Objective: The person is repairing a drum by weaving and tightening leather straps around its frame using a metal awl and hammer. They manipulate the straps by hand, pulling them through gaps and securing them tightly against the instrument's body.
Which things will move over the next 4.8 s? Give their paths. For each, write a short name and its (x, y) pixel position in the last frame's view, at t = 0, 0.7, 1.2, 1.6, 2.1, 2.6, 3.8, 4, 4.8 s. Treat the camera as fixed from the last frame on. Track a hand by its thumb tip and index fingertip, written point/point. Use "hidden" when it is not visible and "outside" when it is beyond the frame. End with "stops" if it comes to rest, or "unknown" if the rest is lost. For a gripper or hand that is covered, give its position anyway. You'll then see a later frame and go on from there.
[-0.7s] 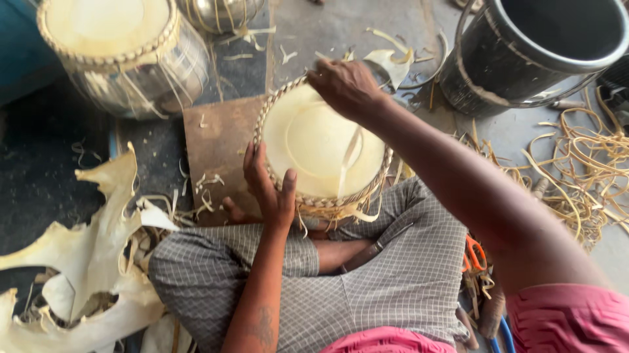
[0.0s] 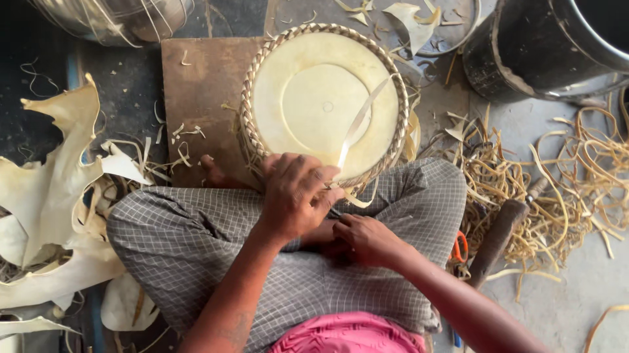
drum with braided rim: (325, 110) (324, 98) (330, 94) (325, 99) (330, 96) (337, 104) (337, 111) stops
wooden-handled metal awl: (336, 249) (449, 124) (375, 129) (370, 125) (364, 120) stops
pale leather strap: (347, 147) (347, 147) (347, 147) (345, 166) (343, 190) (333, 198) (331, 224) (326, 228) (327, 227)
left hand: (342, 192)/(335, 171) (345, 195)/(332, 190) (348, 191)/(332, 181) (346, 198)/(329, 184) (342, 190)/(329, 169) (340, 184)/(329, 168) (357, 239)/(360, 225) (356, 235)/(353, 219) (323, 196)/(325, 189)
right hand: (341, 254)/(339, 235) (504, 91)/(458, 108) (389, 96)/(401, 81) (329, 93)/(325, 120) (419, 102)/(398, 107) (334, 219)/(329, 214) (351, 234)/(350, 227) (355, 227)/(359, 219) (360, 118)/(382, 91)

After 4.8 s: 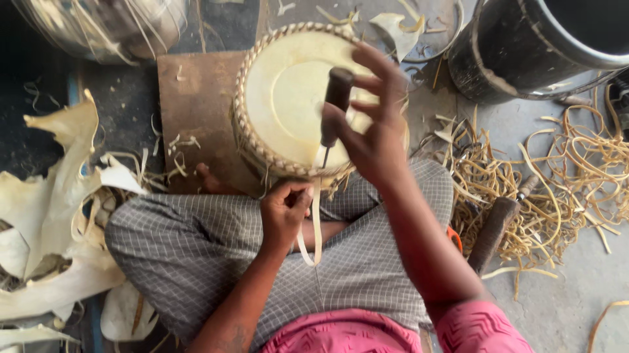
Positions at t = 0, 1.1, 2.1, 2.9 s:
drum with braided rim: (314, 104) (314, 104) (307, 105) (297, 116)
wooden-handled metal awl: (334, 113) (325, 123) (326, 123) (310, 242)
pale leather strap: (316, 224) (308, 221) (317, 214) (326, 187)
left hand: (311, 194)/(313, 187) (310, 195)/(310, 189) (345, 216)/(336, 181) (316, 177)/(321, 170)
right hand: (333, 111)/(348, 84) (318, 84)/(318, 75) (342, 77)/(330, 53) (327, 241)/(314, 221)

